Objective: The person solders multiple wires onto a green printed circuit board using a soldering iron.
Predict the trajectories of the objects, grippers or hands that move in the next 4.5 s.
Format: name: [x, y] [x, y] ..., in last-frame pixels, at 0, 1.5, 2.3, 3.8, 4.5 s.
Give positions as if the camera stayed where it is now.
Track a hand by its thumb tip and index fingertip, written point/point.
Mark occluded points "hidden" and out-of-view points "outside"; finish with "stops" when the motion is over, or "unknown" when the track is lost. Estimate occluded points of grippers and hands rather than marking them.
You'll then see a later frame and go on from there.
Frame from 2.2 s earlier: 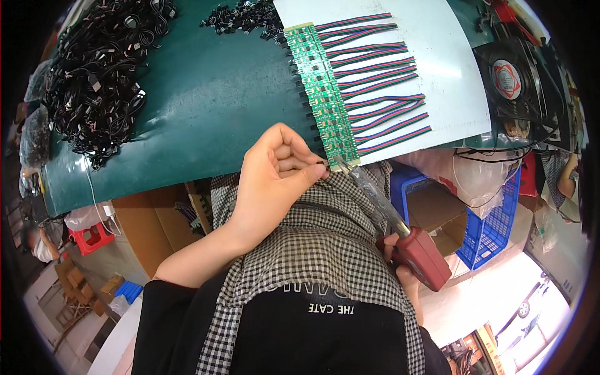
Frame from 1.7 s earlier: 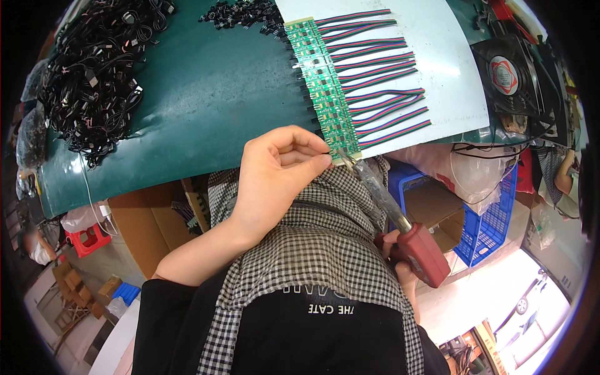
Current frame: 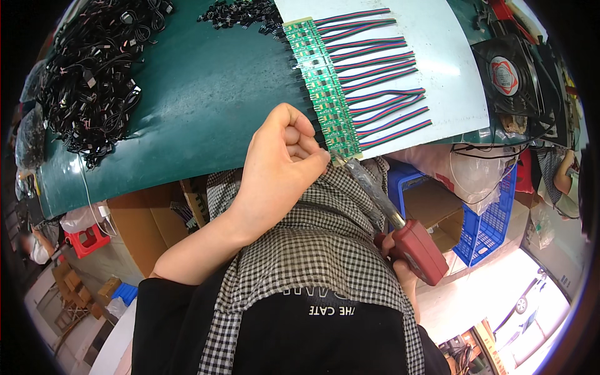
red soldering gun: [410, 237] [417, 241] [438, 199] [463, 175] [462, 169]
left hand: [323, 154]/[307, 135] [325, 153]/[309, 134] [135, 76]/[133, 59] [246, 53]/[247, 46] [273, 61]/[273, 59]
right hand: [388, 269]/[390, 233] [392, 256]/[389, 240] [430, 242]/[422, 199] [455, 212]/[441, 166] [423, 196]/[425, 169]

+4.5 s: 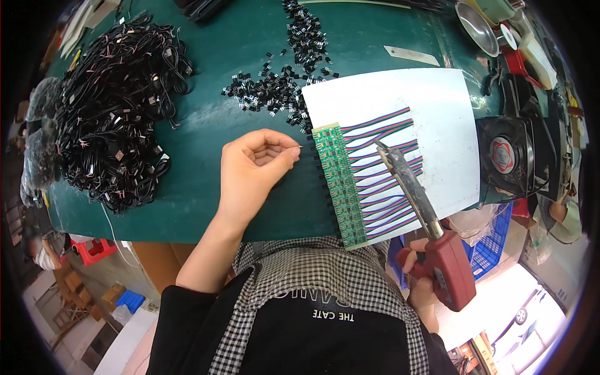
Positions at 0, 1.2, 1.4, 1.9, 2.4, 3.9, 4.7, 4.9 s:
red soldering gun: [442, 249] [435, 209] [445, 209] [421, 225] [423, 214] [420, 211] [422, 213] [427, 213]
bundled black USB cable: hidden [269, 159] [302, 217] [332, 243] [326, 247] [302, 145] stops
left hand: [299, 153]/[299, 150] [311, 146]/[311, 130] [351, 211]/[347, 187] [367, 260]/[372, 251] [367, 263]/[367, 259] [319, 135]/[314, 131] stops
right hand: [408, 269]/[414, 247] [425, 254]/[408, 213] [418, 256]/[417, 213] [378, 260]/[403, 224] [381, 259]/[403, 225] [392, 256]/[410, 207] [406, 247]/[406, 213] [411, 253]/[408, 214]

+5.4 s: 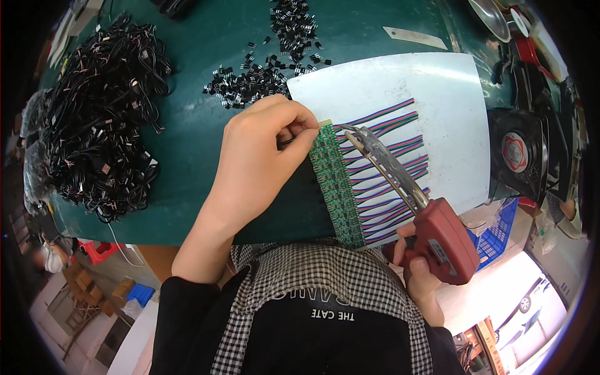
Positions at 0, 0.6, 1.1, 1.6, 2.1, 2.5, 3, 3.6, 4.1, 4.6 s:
red soldering gun: [433, 217] [420, 222] [415, 221] [442, 226] [445, 223] [445, 224] [446, 225] [439, 224] [429, 224] [420, 222]
bundled black USB cable: [284, 143] [230, 131] [231, 135] [247, 138] [265, 156] [265, 156] [265, 156] [265, 156] hidden hidden
bundled black USB cable: hidden hidden hidden hidden hidden [206, 151] [219, 149] [225, 146] [281, 152] [298, 162]
left hand: [308, 132]/[307, 126] [308, 145]/[306, 138] [308, 145]/[306, 140] [316, 141]/[314, 135] [146, 139]/[150, 125] [231, 145]/[230, 136] [257, 149]/[256, 143] [260, 138]/[259, 131] [305, 149]/[304, 143] [304, 147]/[307, 141]
right hand: [407, 269]/[411, 219] [409, 263]/[400, 227] [379, 259]/[403, 217] [421, 267]/[422, 224] [425, 264]/[425, 222] [425, 266]/[425, 221] [424, 269]/[427, 222] [417, 270]/[420, 222] [410, 273]/[411, 222] [405, 267]/[397, 225]

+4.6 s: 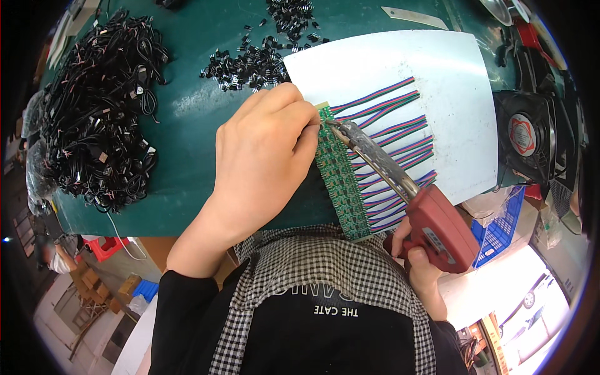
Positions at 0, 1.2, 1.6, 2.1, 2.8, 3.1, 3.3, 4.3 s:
red soldering gun: [427, 205] [437, 208] [434, 207] [424, 204] [443, 215] [444, 215] [442, 215] [437, 211]
bundled black USB cable: [298, 142] hidden [286, 131] [301, 137] [301, 132] [290, 135] hidden hidden
right hand: [413, 253]/[404, 210] [416, 267]/[418, 210] [424, 254]/[411, 204] [416, 248]/[408, 211] [423, 269]/[417, 214] [422, 267]/[414, 216] [418, 267]/[416, 214] [428, 258]/[415, 211]

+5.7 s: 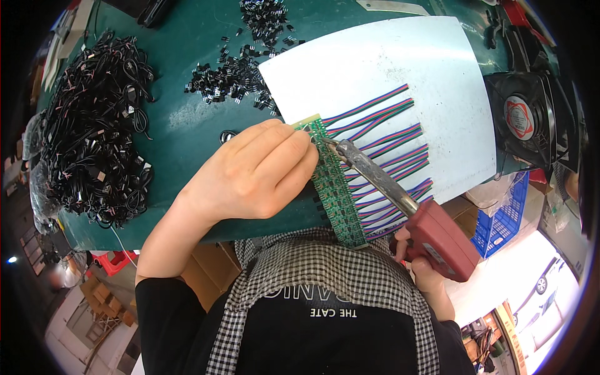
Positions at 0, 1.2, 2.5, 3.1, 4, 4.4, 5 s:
red soldering gun: [426, 220] [523, 260] [540, 245] [503, 217] [443, 188] [455, 192] [461, 210]
bundled black USB cable: hidden hidden hidden [293, 233] [333, 247] stops
left hand: [292, 159]/[302, 145] [278, 162]/[299, 148] [154, 134]/[150, 129] [333, 232]/[337, 205] [366, 253]/[365, 249] [364, 250]/[363, 248] [374, 252]/[372, 253]
right hand: [394, 256]/[403, 219] [511, 291]/[527, 242] [530, 254]/[538, 234] [437, 258]/[473, 205] [391, 233]/[446, 173] [381, 236]/[439, 172] [397, 233]/[469, 198]

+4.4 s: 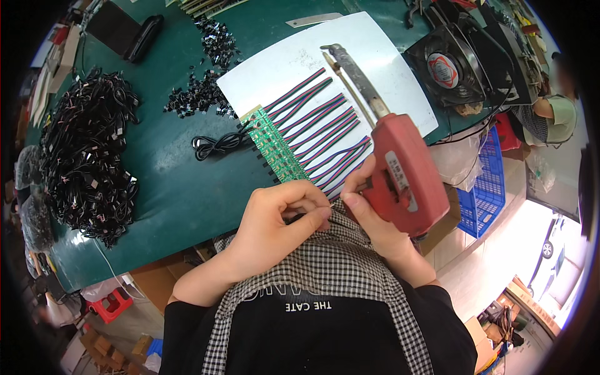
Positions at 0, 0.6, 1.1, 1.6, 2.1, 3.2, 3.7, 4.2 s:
red soldering gun: [395, 142] [404, 153] [385, 137] [408, 150] [387, 193] [386, 187] [382, 191] [386, 187]
bundled black USB cable: [292, 217] [295, 216] [297, 213] [234, 195] [250, 146] stops
left hand: [324, 213]/[324, 212] [333, 211]/[331, 213] [332, 207]/[329, 206] [270, 181]/[266, 177] [261, 139]/[255, 136] stops
right hand: [339, 200]/[376, 133] [353, 194]/[404, 138] [346, 201]/[376, 134] [367, 209]/[373, 161] [359, 231]/[365, 194] [360, 224]/[365, 183] [360, 226]/[362, 197] [363, 225]/[365, 181]

